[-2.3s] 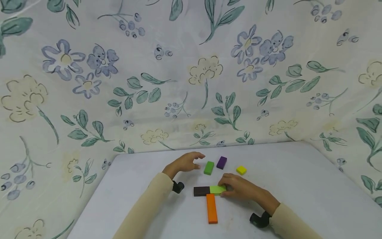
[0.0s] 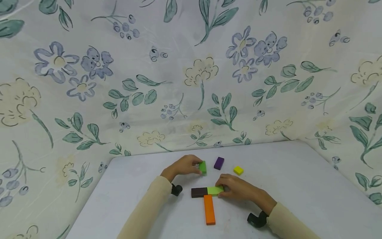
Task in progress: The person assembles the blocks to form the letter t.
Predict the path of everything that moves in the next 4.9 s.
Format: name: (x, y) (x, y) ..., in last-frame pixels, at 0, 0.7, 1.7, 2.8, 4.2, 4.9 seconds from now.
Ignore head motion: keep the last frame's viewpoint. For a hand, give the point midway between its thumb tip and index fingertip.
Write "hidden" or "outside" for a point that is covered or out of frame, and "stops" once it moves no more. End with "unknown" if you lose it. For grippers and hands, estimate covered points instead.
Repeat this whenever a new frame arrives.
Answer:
green block: (203, 167) (200, 168) (205, 177) stops
left hand: (199, 168) (196, 168) (201, 178) (202, 181) (206, 192) (206, 192)

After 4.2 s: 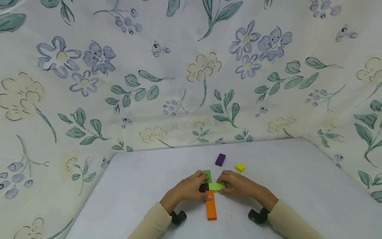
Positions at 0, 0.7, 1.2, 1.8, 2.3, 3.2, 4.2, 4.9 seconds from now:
small yellow block: (240, 167) (240, 167) (240, 167) (240, 167) (240, 167) (240, 168) (240, 174) (241, 187)
right hand: (214, 190) (214, 188) (214, 188) (228, 168) (240, 164) (237, 170) (237, 175) (238, 188)

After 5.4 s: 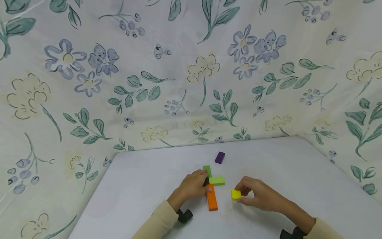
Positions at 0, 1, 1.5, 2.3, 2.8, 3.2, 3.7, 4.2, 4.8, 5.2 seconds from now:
small yellow block: (236, 195) (222, 213) stops
right hand: (232, 196) (218, 214) (217, 217) (217, 217) (217, 217) (217, 216) (217, 216) (223, 197) (226, 166) (225, 160)

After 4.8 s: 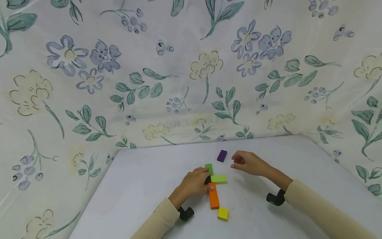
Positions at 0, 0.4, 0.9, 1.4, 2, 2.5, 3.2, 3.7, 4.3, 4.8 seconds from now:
purple block: (222, 156) (222, 156) (222, 156) (222, 156) (222, 156) (224, 157) (224, 157) (225, 157) (227, 158) (230, 158)
right hand: (228, 165) (227, 158) (224, 154) (221, 154) (218, 155) (220, 158) (220, 159) (221, 159) (222, 159) (225, 159)

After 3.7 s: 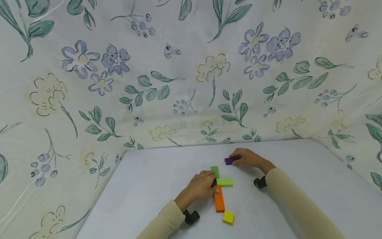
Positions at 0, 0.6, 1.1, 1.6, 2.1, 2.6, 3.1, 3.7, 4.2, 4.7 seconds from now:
purple block: (232, 160) (234, 161) (236, 160) (240, 166) (241, 179) (248, 196) (249, 211) (245, 216) stops
right hand: (227, 161) (228, 162) (232, 162) (234, 167) (237, 180) (243, 198) (245, 212) (240, 219) stops

